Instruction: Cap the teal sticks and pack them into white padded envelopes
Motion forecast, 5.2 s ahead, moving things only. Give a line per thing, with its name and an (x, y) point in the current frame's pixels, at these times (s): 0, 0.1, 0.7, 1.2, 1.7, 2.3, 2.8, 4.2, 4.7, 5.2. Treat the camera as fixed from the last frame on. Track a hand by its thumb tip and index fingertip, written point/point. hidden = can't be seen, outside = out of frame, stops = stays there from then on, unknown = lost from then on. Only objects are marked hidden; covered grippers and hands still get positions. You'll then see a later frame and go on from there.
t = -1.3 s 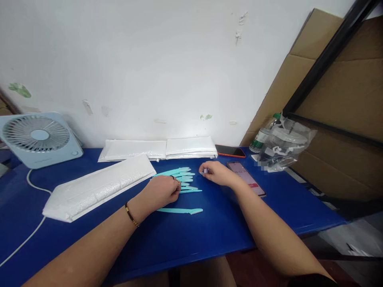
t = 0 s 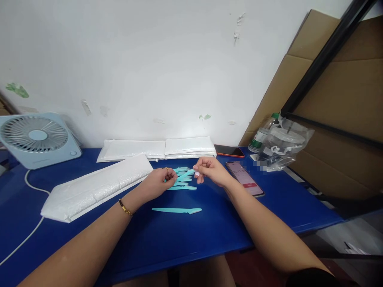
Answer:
white padded envelope: (99, 188) (99, 188) (99, 188) (99, 188) (99, 188) (99, 188) (99, 188) (99, 186) (140, 216) (153, 221)
bunch of teal sticks: (180, 179) (180, 179) (180, 179) (180, 179) (179, 180) (181, 184) (177, 182) (187, 165) (207, 152) (200, 165)
teal stick: (177, 210) (177, 210) (181, 190) (179, 172) hidden hidden hidden hidden hidden hidden
left hand: (177, 177)/(176, 182) (175, 176)/(175, 180) (176, 192)/(175, 196) (176, 177)/(173, 184) (176, 191)/(174, 169) (175, 189)/(176, 185) (174, 183)/(174, 177) (144, 167)/(131, 154) (137, 184)/(142, 189) (166, 228)/(167, 191)
right hand: (196, 167)/(198, 170) (200, 162)/(200, 167) (202, 167)/(201, 167) (193, 174)/(188, 172) (188, 195)/(182, 165) (187, 189)/(185, 182) (178, 177)/(178, 175) (195, 172)/(195, 172) (208, 159)/(208, 161) (210, 172)/(208, 171)

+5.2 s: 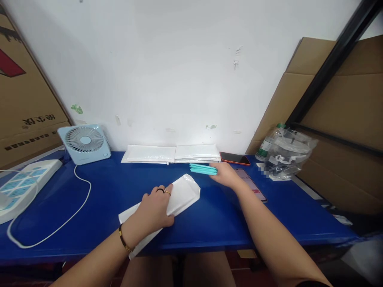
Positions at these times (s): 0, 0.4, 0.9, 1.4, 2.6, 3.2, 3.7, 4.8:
white padded envelope: (163, 209) (167, 201) (163, 207) (161, 208) (172, 201) (171, 203) (167, 201) (157, 196)
bunch of teal sticks: (204, 169) (207, 186) hidden hidden (176, 228) hidden hidden hidden
left hand: (173, 217)/(175, 188) (171, 208)/(181, 185) (181, 209)/(184, 195) (184, 214)/(180, 192) (164, 235)/(168, 232) (159, 235)/(165, 234) (152, 232)/(158, 233) (157, 232)/(159, 237)
right hand: (213, 175)/(211, 175) (217, 187)/(216, 186) (200, 205)/(185, 183) (192, 182)/(186, 179) (185, 239)/(186, 227) (172, 225)/(171, 209) (172, 232)/(173, 217) (169, 220)/(169, 210)

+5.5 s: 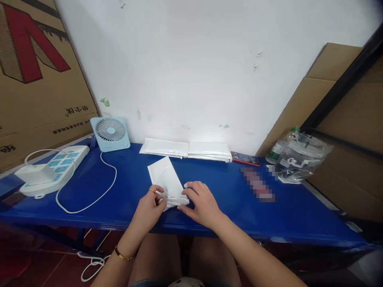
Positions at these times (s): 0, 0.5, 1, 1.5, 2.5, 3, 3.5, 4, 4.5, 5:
white padded envelope: (168, 183) (169, 177) (172, 197) (172, 209) (178, 190) (177, 192) (175, 190) (198, 157) (211, 145) (212, 145)
left hand: (167, 198)/(164, 193) (167, 191)/(165, 182) (166, 217)/(164, 207) (169, 235)/(174, 225) (182, 202)/(184, 202) (172, 221)/(174, 224) (173, 220)/(178, 218) (173, 159)/(175, 150) (165, 150)/(165, 148) (162, 159)/(163, 155)
right hand: (180, 206)/(182, 195) (187, 190)/(189, 191) (188, 214)/(190, 213) (189, 232)/(188, 220) (193, 208)/(191, 208) (197, 217)/(196, 218) (188, 217)/(188, 211) (221, 157)/(219, 158) (229, 143)/(231, 143) (190, 167)/(189, 153)

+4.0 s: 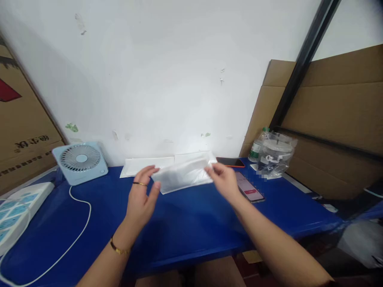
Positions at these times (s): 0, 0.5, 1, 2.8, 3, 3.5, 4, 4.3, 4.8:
white padded envelope: (185, 173) (197, 156) stops
white padded envelope: (148, 165) (148, 165) (148, 165) (166, 164) (161, 165) (135, 176) (96, 170) (116, 185) (115, 198)
bunch of teal sticks: hidden hidden hidden (196, 181) (195, 179) (188, 190) (184, 192) (186, 191) (186, 197)
left hand: (157, 183)/(158, 171) (150, 170)/(150, 168) (146, 182)/(147, 178) (179, 165)/(181, 162) (164, 170)/(171, 162) (143, 182)/(152, 174) (105, 177)/(125, 163) (112, 193)/(119, 171) (191, 196)/(184, 181)
right hand: (207, 169)/(206, 171) (214, 152)/(216, 151) (179, 184)/(176, 170) (195, 170)/(194, 176) (195, 169)/(198, 177) (201, 173)/(203, 181) (197, 177)/(199, 177) (204, 174)/(199, 173) (194, 189)/(190, 181)

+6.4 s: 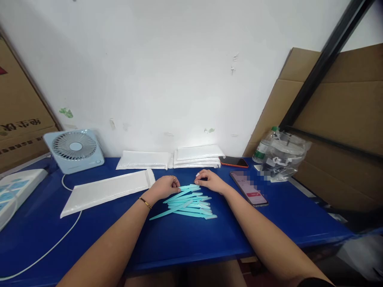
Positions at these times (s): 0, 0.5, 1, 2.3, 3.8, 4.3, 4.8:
left hand: (181, 190)/(178, 190) (182, 185)/(178, 186) (183, 191)/(179, 190) (176, 183)/(174, 185) (183, 193)/(179, 193) (176, 188)/(172, 191) (182, 204)/(176, 205)
right hand: (196, 183)/(195, 182) (197, 183)/(197, 182) (198, 187)/(196, 183) (202, 182)/(203, 181) (202, 188)/(203, 187) (204, 187)/(207, 186) (195, 197)/(195, 196)

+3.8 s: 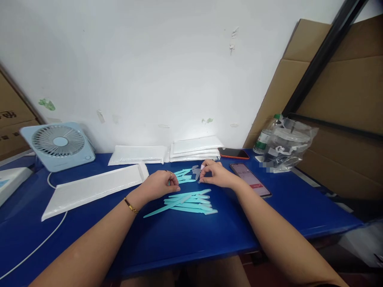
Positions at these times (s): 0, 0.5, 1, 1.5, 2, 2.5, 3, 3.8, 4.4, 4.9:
teal stick: hidden hidden hidden hidden (188, 204) (188, 204) (188, 204) (188, 204) (184, 184) hidden
left hand: (179, 188)/(175, 188) (171, 182)/(168, 185) (177, 199)/(172, 200) (182, 193)/(180, 188) (173, 182)/(171, 186) (179, 193)/(176, 196) (179, 185)/(175, 181) (177, 184)/(172, 184) (180, 185)/(176, 187) (194, 215)/(191, 210)
right hand: (200, 181)/(201, 180) (202, 181)/(205, 179) (192, 191)/(192, 190) (200, 173)/(201, 175) (200, 179)/(203, 181) (199, 184)/(200, 183) (202, 172)/(203, 174) (199, 176)/(198, 177) (199, 185)/(198, 183) (202, 171)/(201, 172)

